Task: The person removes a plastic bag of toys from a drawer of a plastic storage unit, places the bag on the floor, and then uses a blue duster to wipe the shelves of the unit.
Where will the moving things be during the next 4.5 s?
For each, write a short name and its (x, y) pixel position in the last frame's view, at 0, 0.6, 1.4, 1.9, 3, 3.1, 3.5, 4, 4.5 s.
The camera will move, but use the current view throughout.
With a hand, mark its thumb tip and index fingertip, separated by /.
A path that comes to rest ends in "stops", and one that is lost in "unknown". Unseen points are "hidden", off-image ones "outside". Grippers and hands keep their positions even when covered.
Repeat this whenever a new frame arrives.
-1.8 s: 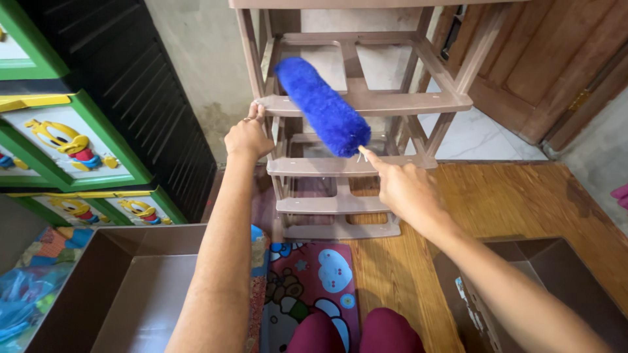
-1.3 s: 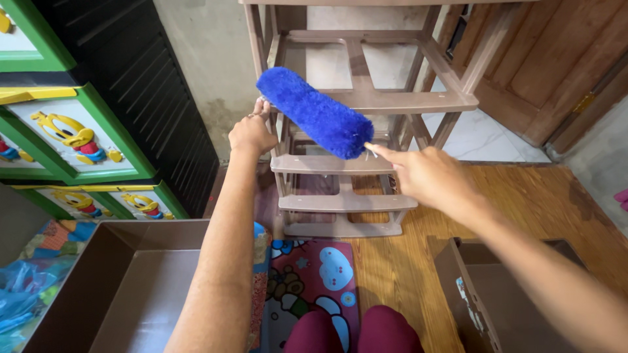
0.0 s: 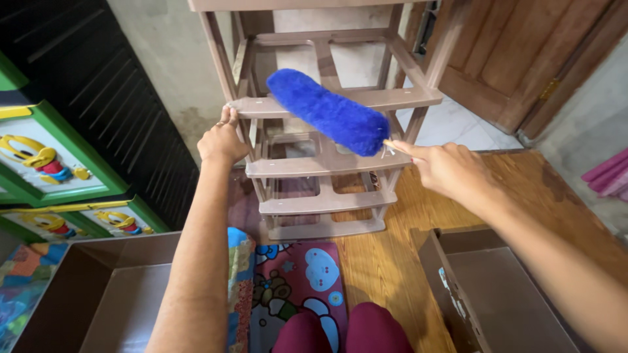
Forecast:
blue fluffy duster: (334, 116) (401, 105) (447, 100) (354, 107) (306, 114) (326, 111) (394, 101) (439, 96) (386, 101)
right hand: (419, 162)/(392, 139) (474, 164)/(458, 143) (502, 162)/(488, 139) (420, 171)/(397, 143) (381, 181)/(349, 145) (397, 181)/(365, 144) (453, 170)/(429, 136) (487, 160)/(474, 136) (443, 172)/(419, 138)

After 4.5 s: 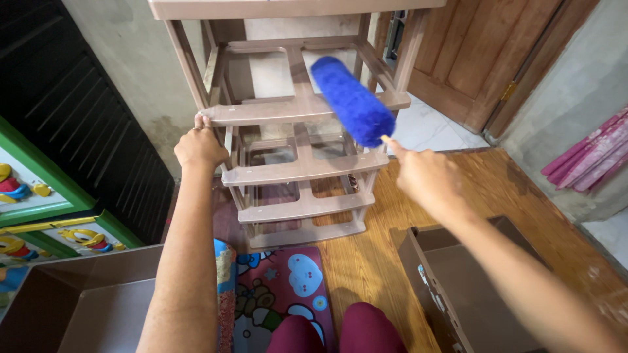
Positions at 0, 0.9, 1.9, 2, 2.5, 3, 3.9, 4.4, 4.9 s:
blue fluffy duster: (356, 105) (249, 119) (303, 83) (303, 78) (301, 64) (299, 63) (314, 82) (309, 75) (300, 60)
left hand: (215, 149)/(203, 114) (217, 149)/(200, 114) (215, 146)/(201, 114) (215, 146)/(201, 113) (218, 148)/(201, 112) (268, 145)/(276, 104) (273, 144)/(272, 111) (274, 144)/(273, 110) (271, 150)/(272, 110)
right hand: (413, 170)/(389, 139) (314, 175)/(287, 142) (359, 127)/(331, 103) (357, 125)/(330, 99) (340, 109)/(321, 88) (330, 104)/(320, 92) (347, 126)/(338, 115) (330, 109)/(336, 114) (318, 88)/(326, 96)

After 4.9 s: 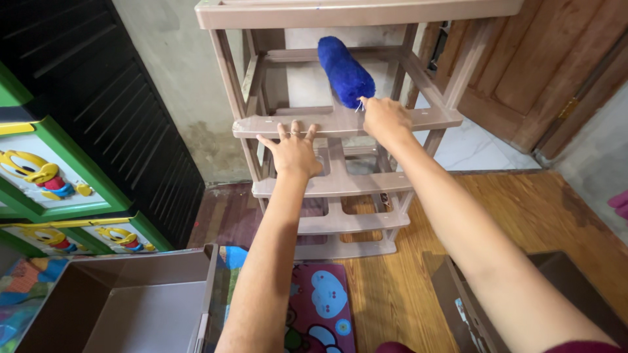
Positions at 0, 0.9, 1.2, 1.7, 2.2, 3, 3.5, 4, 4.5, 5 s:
blue fluffy duster: (347, 75) (362, 64) (386, 62) (415, 63) (422, 76) (440, 99) (445, 104) (402, 110) (343, 111) (281, 117)
left hand: (310, 165)/(314, 125) (312, 169)/(313, 125) (313, 167)/(314, 124) (314, 168)/(314, 124) (314, 168)/(314, 125) (314, 167)/(315, 126) (315, 170)/(316, 125) (311, 167)/(313, 124) (265, 165)/(257, 119) (262, 167)/(253, 123)
right hand: (364, 103)/(371, 112) (379, 85)/(382, 90) (399, 81)/(404, 85) (439, 92)/(437, 90) (445, 102)/(443, 102) (484, 156)/(474, 138) (468, 190)/(466, 164) (403, 213)/(408, 188) (362, 207)/(363, 184) (314, 210)/(313, 188)

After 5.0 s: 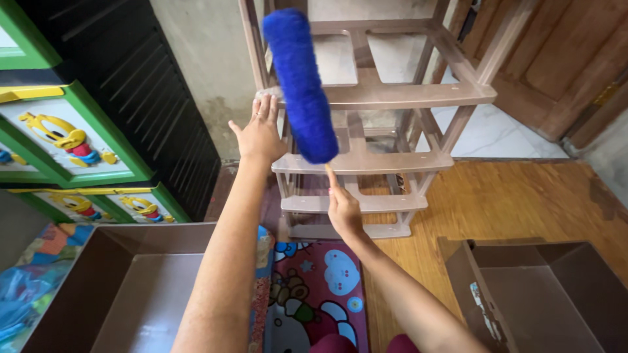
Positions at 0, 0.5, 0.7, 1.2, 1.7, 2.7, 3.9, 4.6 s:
blue fluffy duster: (302, 93) (296, 99) (323, 99) (396, 99) (466, 94) (445, 101) (288, 105) (265, 125)
left hand: (281, 144)/(273, 98) (276, 145)/(273, 99) (273, 142)/(273, 97) (275, 142)/(273, 96) (280, 143)/(273, 94) (279, 147)/(274, 95) (267, 176)/(262, 131) (291, 202)/(294, 165)
right hand: (331, 190)/(331, 168) (348, 187)/(342, 166) (369, 190)/(364, 168) (414, 197)/(415, 174) (455, 200)/(463, 175) (422, 199)/(432, 181) (338, 189)/(334, 170) (357, 143)/(333, 141)

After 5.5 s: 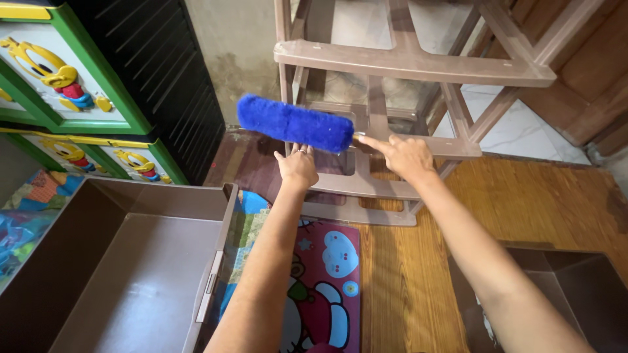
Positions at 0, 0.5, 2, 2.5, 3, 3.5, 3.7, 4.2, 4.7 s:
blue fluffy duster: (300, 126) (301, 106) (302, 126) (301, 117) (302, 82) (302, 101) (304, 114) (311, 130) (323, 139)
right hand: (391, 146)/(360, 135) (394, 131)/(366, 124) (387, 159)/(361, 142) (394, 145)/(364, 131) (406, 119)/(376, 104) (397, 136)/(369, 122) (397, 148)/(368, 132) (397, 165)/(371, 149) (402, 176)/(384, 159)

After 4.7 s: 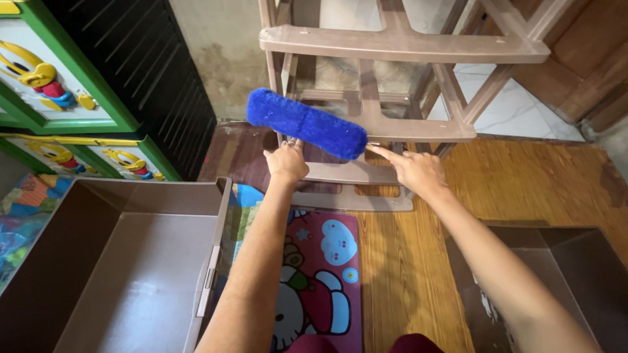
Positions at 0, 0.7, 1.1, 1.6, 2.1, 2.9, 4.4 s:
blue fluffy duster: (312, 126) (400, 123) (448, 125) (462, 125) (449, 129) (327, 129) (400, 129)
right hand: (394, 161)/(375, 145) (465, 184)/(456, 171) (499, 197)/(489, 172) (487, 202)/(486, 178) (448, 202)/(450, 175) (349, 207)/(344, 174) (420, 208)/(418, 181)

